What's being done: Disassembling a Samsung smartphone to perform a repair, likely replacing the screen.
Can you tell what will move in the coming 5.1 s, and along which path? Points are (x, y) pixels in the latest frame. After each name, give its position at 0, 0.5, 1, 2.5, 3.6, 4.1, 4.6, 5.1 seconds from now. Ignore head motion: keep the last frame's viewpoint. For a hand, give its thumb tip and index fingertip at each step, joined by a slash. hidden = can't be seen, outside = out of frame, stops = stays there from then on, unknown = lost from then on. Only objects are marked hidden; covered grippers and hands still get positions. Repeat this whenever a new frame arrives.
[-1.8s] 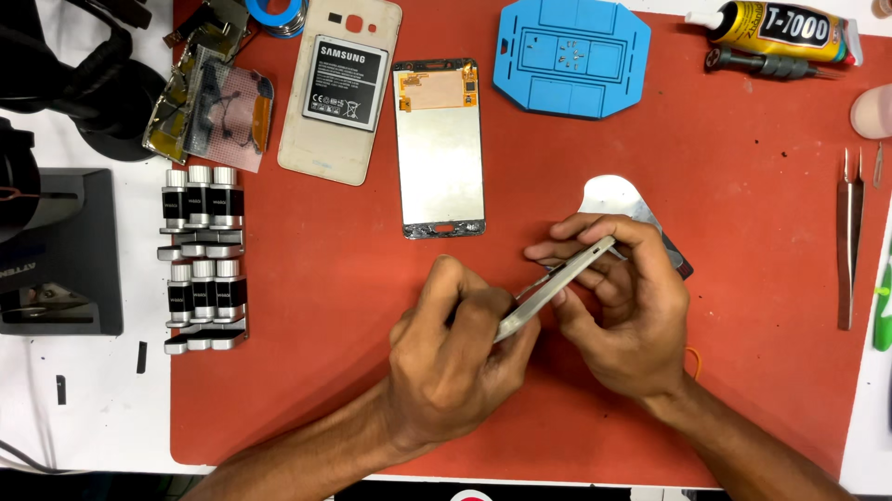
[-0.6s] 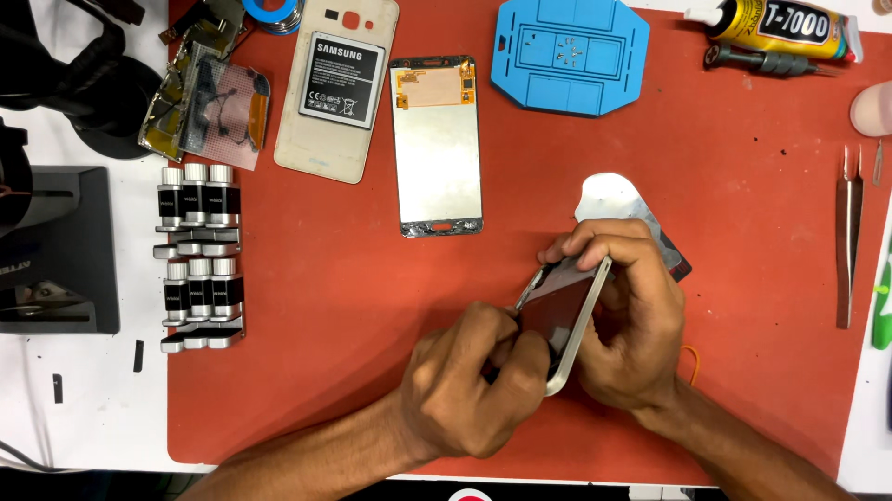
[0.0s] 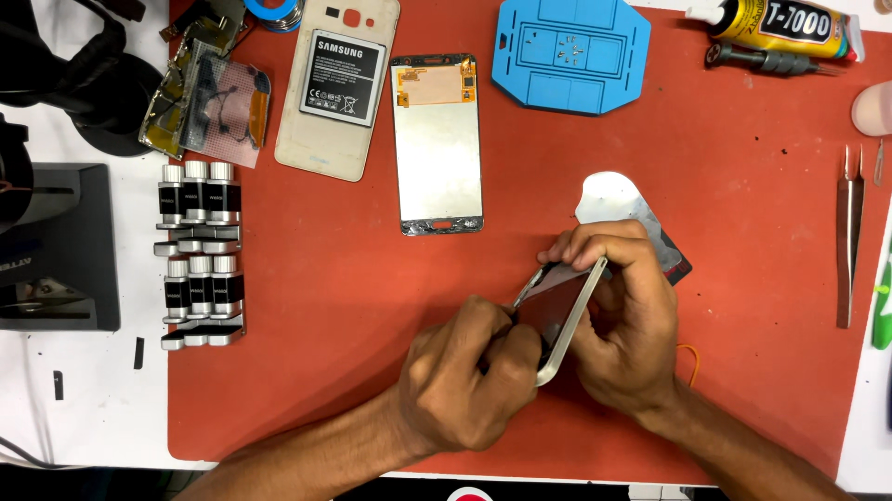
silver smartphone frame: (552, 315) (551, 309) (552, 278) (583, 286) (577, 288) (608, 284) (614, 304) (594, 302)
left hand: (492, 331)/(516, 344) (496, 327)/(513, 341) (543, 276)/(506, 282) (531, 291)/(506, 294) (522, 295)/(496, 321) (515, 320)/(507, 335) (500, 355)/(500, 369) (508, 359)/(506, 372)
right hand: (571, 280)/(576, 265) (572, 281)/(574, 263) (575, 273)/(586, 258) (562, 312)/(618, 301) (567, 316)/(613, 294) (595, 311)/(605, 315) (601, 343)/(608, 345) (588, 320)/(612, 332)

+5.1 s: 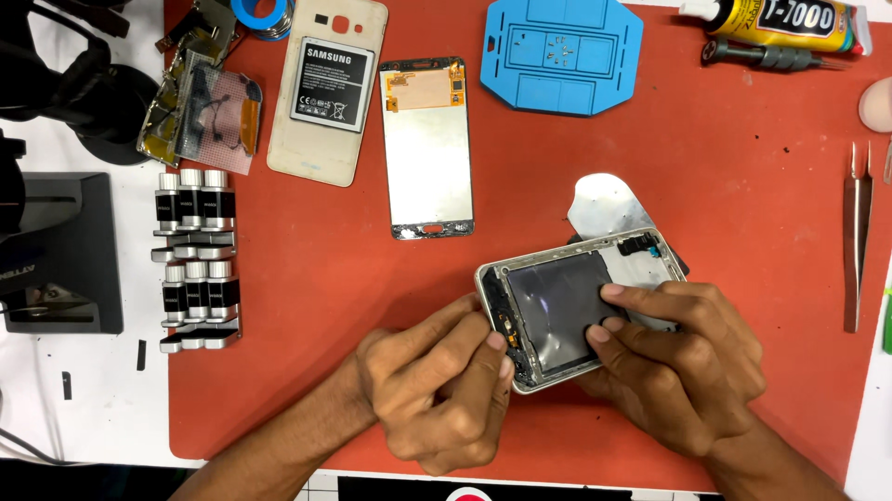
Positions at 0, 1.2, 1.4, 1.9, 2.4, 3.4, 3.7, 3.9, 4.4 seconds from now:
silver smartphone frame: (583, 308) (571, 293) (595, 275) (584, 243) (530, 162) (481, 209) (477, 203) (454, 195) (461, 189)
left hand: (492, 366)/(492, 378) (503, 342)/(477, 376) (503, 327)/(494, 326) (504, 272)/(504, 278) (505, 270)/(506, 229) (543, 319)/(550, 290) (537, 306)/(546, 282) (526, 292)/(524, 278) (522, 298)/(527, 256)
right hand: (579, 325)/(603, 338) (576, 307)/(594, 328) (596, 302)/(603, 320) (569, 272)/(573, 282) (571, 257)/(714, 130) (557, 275)/(550, 265) (582, 258)/(574, 249) (701, 186)/(715, 181) (832, 191)/(863, 184)

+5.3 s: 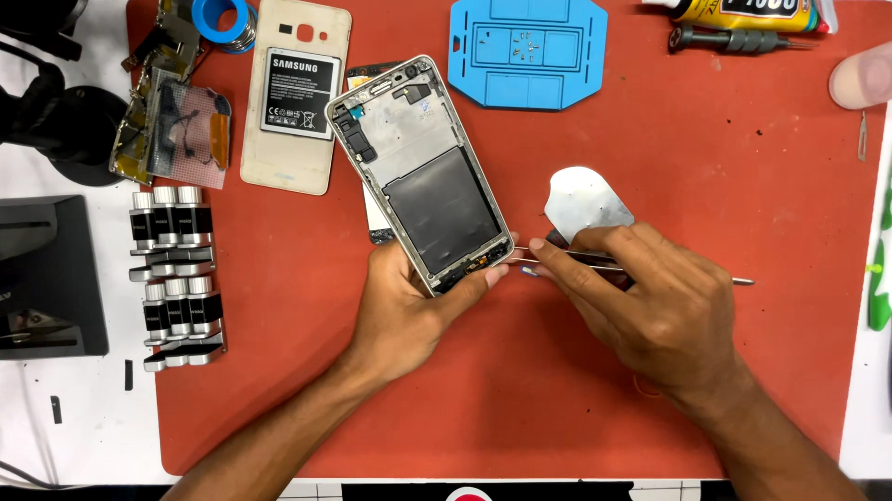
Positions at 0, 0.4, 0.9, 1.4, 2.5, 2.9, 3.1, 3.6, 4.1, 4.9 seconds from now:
silver smartphone frame: (420, 177) (421, 180) (429, 186) (432, 179) (432, 182) (445, 181) (448, 186) (448, 183) (456, 194) (443, 188)
metal tweezers: (630, 269) (629, 267) (635, 271) (617, 262) (631, 269) (615, 265) (618, 262) (621, 278) (638, 288) (606, 295)
left hand: (498, 270)/(508, 243) (499, 270)/(509, 243) (504, 272)/(510, 258) (506, 276)/(512, 257) (502, 277)/(509, 247) (511, 286)/(519, 252) (510, 294)/(519, 253) (514, 288)/(523, 250) (516, 286)/(495, 296) (438, 221)/(502, 244)
right hand: (544, 252)/(536, 244) (546, 250)/(534, 244) (567, 249)/(529, 248) (556, 251)/(531, 253) (569, 249)/(530, 246) (566, 246)/(532, 250) (567, 247)/(541, 250) (550, 267)/(551, 270) (547, 275)/(553, 280) (534, 272)/(537, 266)

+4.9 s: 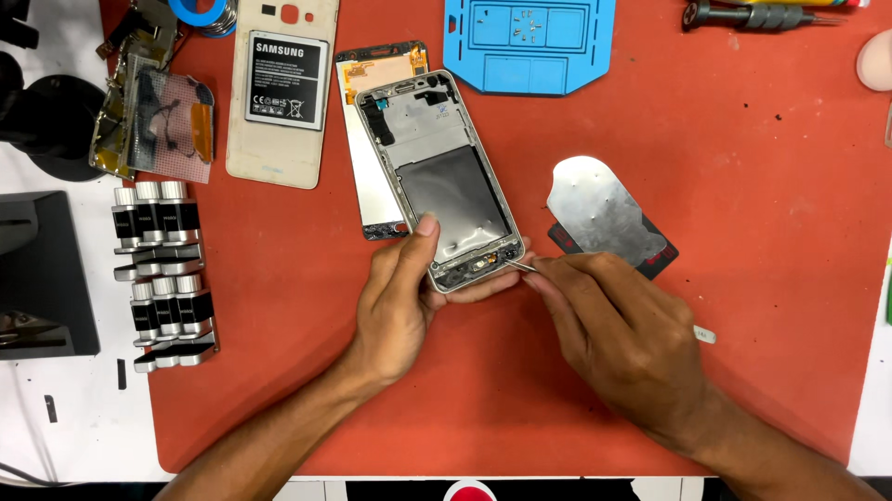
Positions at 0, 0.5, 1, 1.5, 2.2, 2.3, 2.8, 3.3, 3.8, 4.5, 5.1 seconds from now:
metal tweezers: (612, 299) (619, 311) (602, 311) (610, 311) (588, 307) (588, 308) (621, 279) (639, 271) (645, 279) (605, 309) (603, 296)
left hand: (434, 217)/(502, 240) (453, 238)/(464, 259) (446, 231)/(507, 225) (457, 239)/(471, 258) (440, 225)/(506, 228) (443, 228)/(506, 228) (448, 227)/(504, 226) (456, 228)/(507, 222) (460, 237)/(491, 247) (445, 232)/(497, 225) (445, 234)/(489, 240)
right hand: (536, 271)/(538, 265) (539, 277)/(540, 271) (538, 275)/(540, 278) (533, 270)/(537, 271) (530, 268)/(533, 269) (529, 268)/(534, 272) (550, 263)/(530, 257) (553, 262)/(534, 268) (566, 272)/(529, 262) (546, 273)/(522, 251) (538, 261)/(524, 260)

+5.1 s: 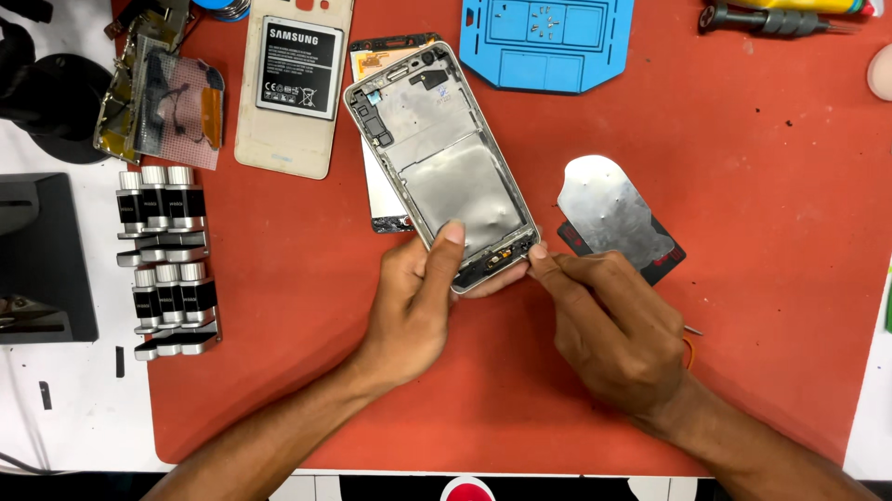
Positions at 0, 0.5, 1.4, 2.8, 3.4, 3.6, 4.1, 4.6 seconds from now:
silver smartphone frame: (442, 167) (444, 167) (446, 165) (458, 168) (458, 161) (463, 161) (457, 161) (456, 163)
metal tweezers: (615, 295) (608, 297) (615, 307) (647, 285) (625, 294) (641, 305) (624, 308) (616, 307)
left hand: (457, 229)/(499, 236) (454, 223)/(510, 219) (465, 236)/(468, 271) (471, 231)/(519, 239) (464, 232)/(483, 259) (467, 236)/(446, 282) (467, 232)/(493, 253) (462, 227)/(522, 239)
right hand: (549, 259)/(536, 257) (546, 260)/(542, 271) (559, 268)/(534, 266) (562, 261)/(549, 273) (549, 269)/(549, 282) (566, 281)/(548, 277) (554, 274)/(546, 273) (540, 276)/(545, 278)

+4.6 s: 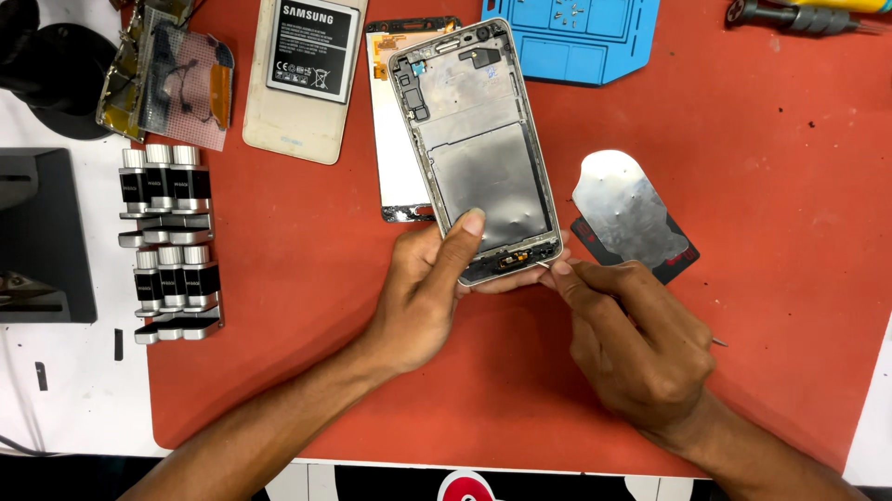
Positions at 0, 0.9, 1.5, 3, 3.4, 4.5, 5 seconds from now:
silver smartphone frame: (474, 152) (457, 144) (440, 173) (445, 157) (408, 177) (420, 172) (440, 188)
metal tweezers: (633, 305) (646, 298) (645, 294) (699, 281) (672, 280) (651, 269) (651, 270)
left hand: (479, 217)/(537, 233) (482, 228)/(513, 252) (497, 249)/(537, 237) (509, 259)/(543, 224) (515, 264)/(528, 233) (509, 249)/(522, 228) (516, 245)/(528, 225)
right hand: (555, 271)/(561, 273) (570, 259)/(559, 253) (585, 252)/(566, 241) (670, 241)/(656, 209) (632, 242)/(606, 240) (598, 242)/(592, 239) (592, 238)/(585, 229)

